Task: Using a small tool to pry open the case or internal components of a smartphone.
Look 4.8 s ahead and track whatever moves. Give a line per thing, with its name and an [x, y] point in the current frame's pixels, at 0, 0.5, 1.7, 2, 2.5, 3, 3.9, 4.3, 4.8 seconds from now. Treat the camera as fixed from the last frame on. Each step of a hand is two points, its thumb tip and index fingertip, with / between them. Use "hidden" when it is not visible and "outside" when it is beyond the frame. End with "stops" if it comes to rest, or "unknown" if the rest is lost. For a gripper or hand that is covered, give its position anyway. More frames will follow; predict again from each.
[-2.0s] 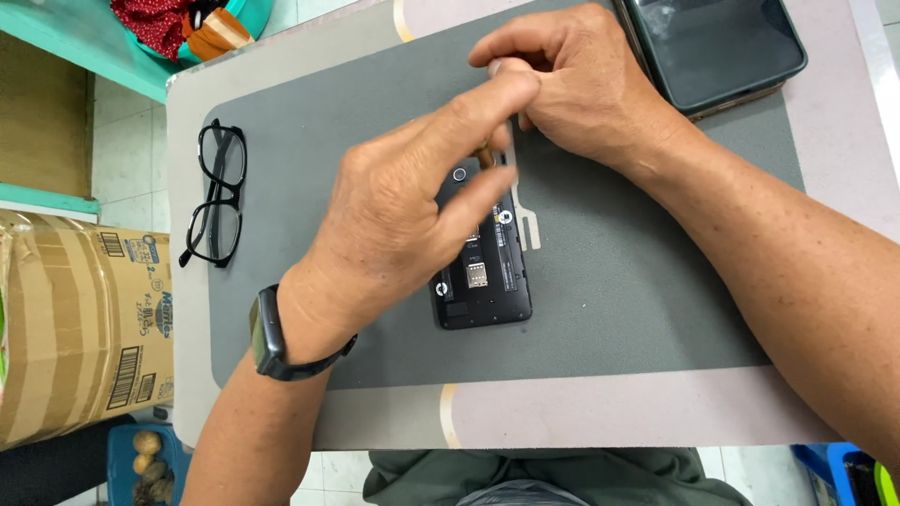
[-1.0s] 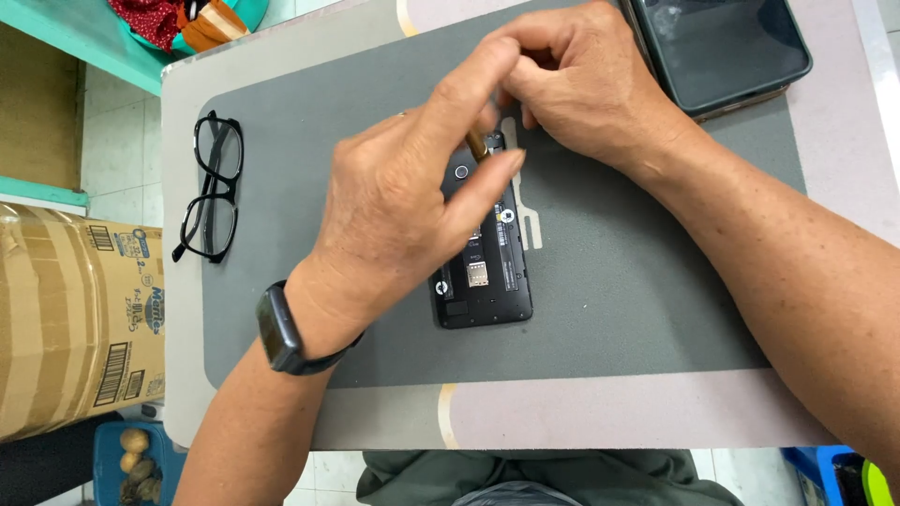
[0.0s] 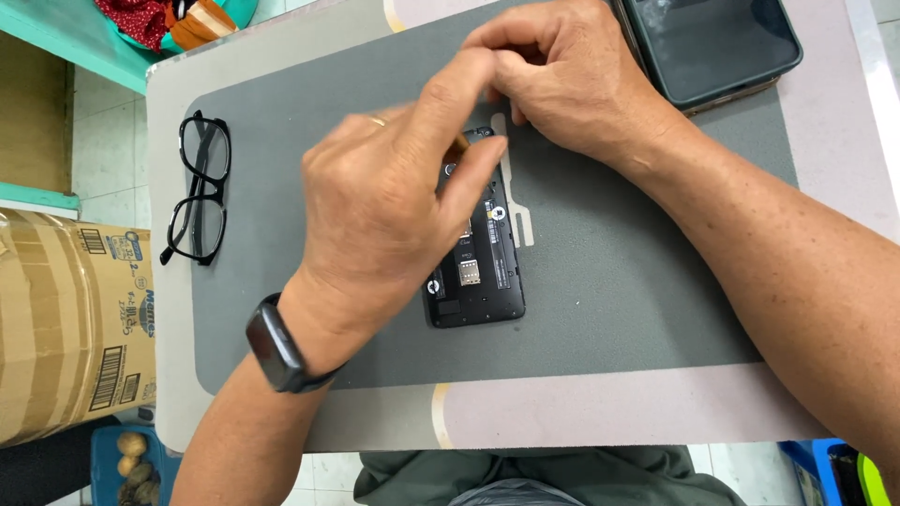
small brass-colored screwdriver: [460, 146] hidden [452, 160] [455, 156] [448, 142] [442, 148] [461, 159] stops
left hand: [476, 130]/[483, 65] [463, 155]/[517, 73] [462, 166]/[494, 73] [462, 161]/[480, 69] [476, 137]/[467, 50] [478, 122]/[470, 72] [469, 166]/[522, 83] [467, 166]/[512, 83] [484, 145]/[513, 95]
right hand: [490, 66]/[456, 77] [488, 64]/[462, 62] [467, 132]/[489, 128] [492, 131]/[494, 132] [498, 137]/[478, 116] [493, 140]/[478, 111] [499, 135]/[487, 128] [499, 138]/[500, 136] [507, 130]/[508, 131]

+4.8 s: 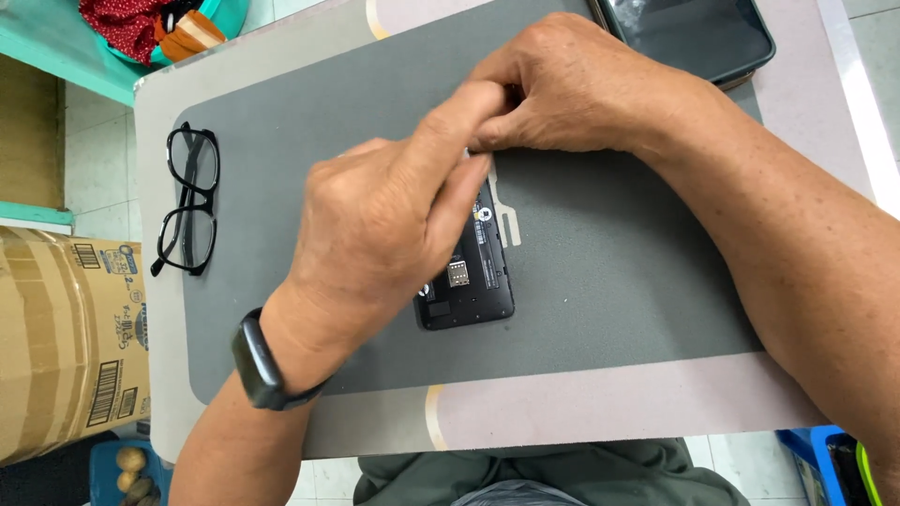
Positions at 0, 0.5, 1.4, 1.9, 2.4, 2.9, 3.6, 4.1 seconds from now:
small brass-colored screwdriver: [445, 166] [439, 165] [439, 169] [439, 172] [445, 168] [430, 165] [464, 174] [458, 171]
left hand: [465, 148]/[489, 99] [480, 135]/[462, 95] [461, 162]/[518, 124] [461, 152]/[459, 69] [442, 153]/[482, 81] [468, 124]/[460, 79] [449, 184]/[514, 121] [446, 180]/[509, 97]
right hand: [491, 133]/[492, 133] [483, 138]/[445, 127] [471, 131]/[462, 131] [480, 139]/[469, 131] [481, 136]/[507, 128] [480, 136]/[453, 125] [478, 122]/[478, 148] [475, 123]/[467, 127]

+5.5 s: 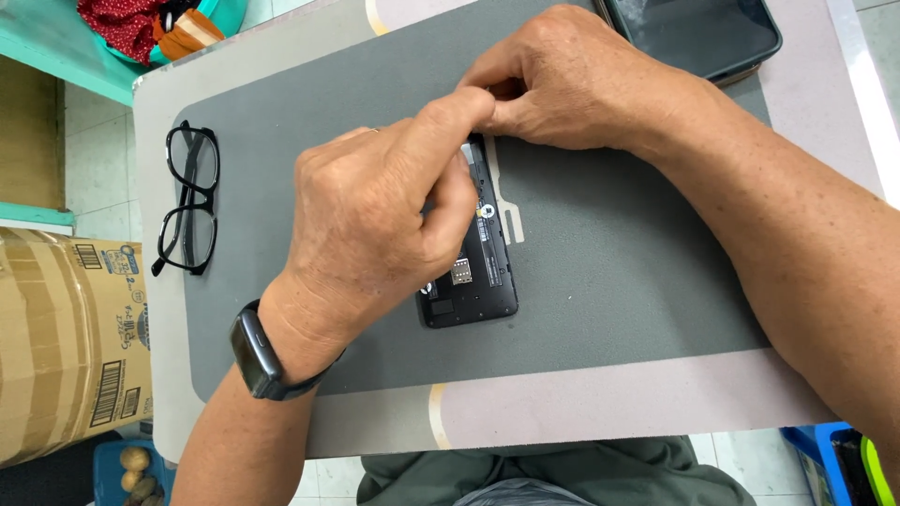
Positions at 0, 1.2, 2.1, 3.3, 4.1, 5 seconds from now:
small brass-colored screwdriver: hidden [479, 157] [475, 163] [458, 145] [428, 89] [441, 90]
left hand: [420, 149]/[480, 117] [445, 137]/[500, 90] [446, 119]/[475, 83] [455, 135]/[480, 90] [418, 79]/outside [475, 49]/[463, 52]
right hand: [467, 109]/[468, 119] [497, 60]/[490, 69] [496, 60]/[486, 66] [499, 60]/[491, 69] stops

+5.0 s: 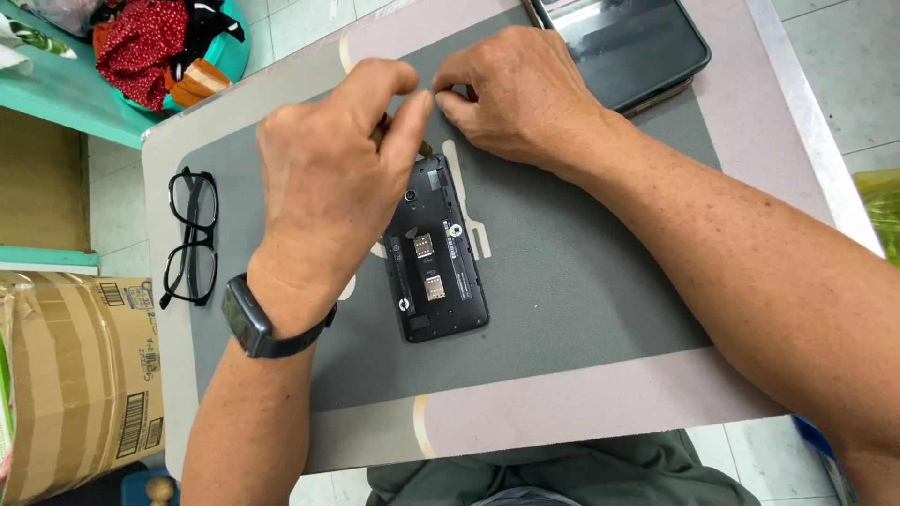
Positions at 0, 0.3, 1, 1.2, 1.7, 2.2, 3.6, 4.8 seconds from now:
small brass-colored screwdriver: [391, 129] [426, 138] [416, 145] [408, 135] [388, 107] [392, 111] [412, 140] [396, 116]
left hand: [417, 92]/[405, 95] [393, 93]/[415, 64] [396, 105]/[429, 81] [406, 64]/[406, 67] [403, 87]/[424, 38] [396, 110]/[433, 54] [375, 117]/[412, 18] [433, 108]/[416, 46]
right hand: [456, 91]/[447, 102] [457, 90]/[460, 110] [453, 94]/[447, 95] [456, 91]/[455, 100] [452, 91]/[484, 106] [417, 88]/[445, 104] [448, 92]/[442, 99] [454, 99]/[443, 99]

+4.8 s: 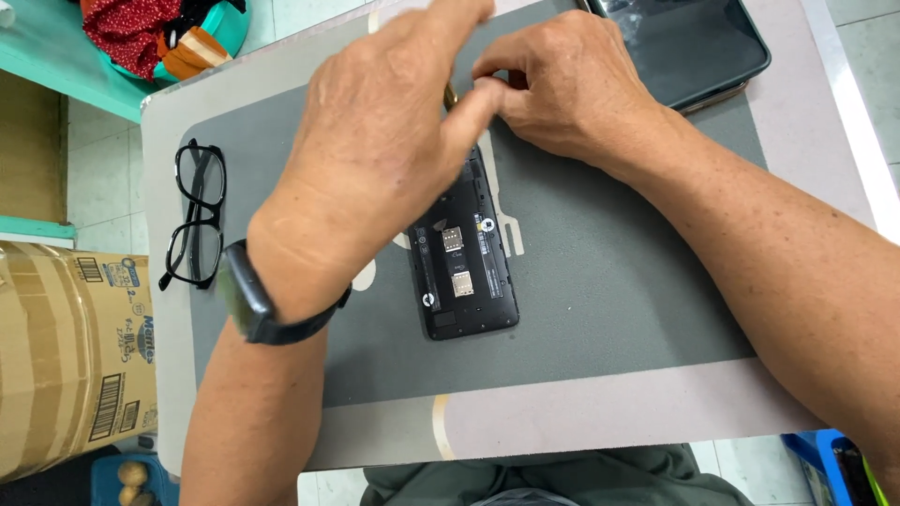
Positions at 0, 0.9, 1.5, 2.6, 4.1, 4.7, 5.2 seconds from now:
small brass-colored screwdriver: [450, 98] [451, 104] [464, 134] [461, 132] hidden hidden hidden
left hand: [491, 93]/[482, 24] [491, 98]/[473, 54] [440, 107]/[495, 66] [467, 78]/[459, 65] [451, 107]/[495, 88] [441, 114]/[493, 73] [479, 102]/[478, 70]
right hand: [496, 87]/[483, 86] [493, 85]/[488, 91] [494, 80]/[493, 87] [488, 78]/[483, 82] [493, 84]/[528, 100] [497, 81]/[519, 96] [499, 87]/[483, 89]

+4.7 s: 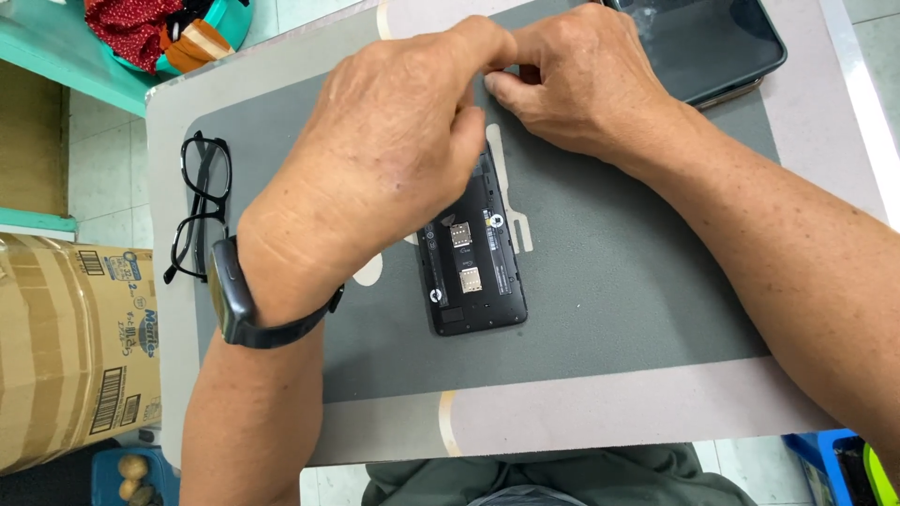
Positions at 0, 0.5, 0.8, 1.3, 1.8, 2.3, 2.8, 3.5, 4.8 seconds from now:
left hand: [452, 106]/[506, 65] [490, 94]/[490, 62] [459, 106]/[530, 69] [452, 125]/[531, 87] [469, 100]/[523, 58] [481, 84]/[475, 55] [473, 83]/[471, 23] [443, 99]/[504, 66] [429, 119]/[509, 60]
right hand: [506, 75]/[529, 90] [508, 80]/[492, 82] [507, 74]/[539, 86] [518, 77]/[553, 87] [505, 76]/[489, 78] [502, 79]/[488, 83] [505, 75]/[489, 78] [508, 74]/[509, 85] [509, 72]/[535, 92]

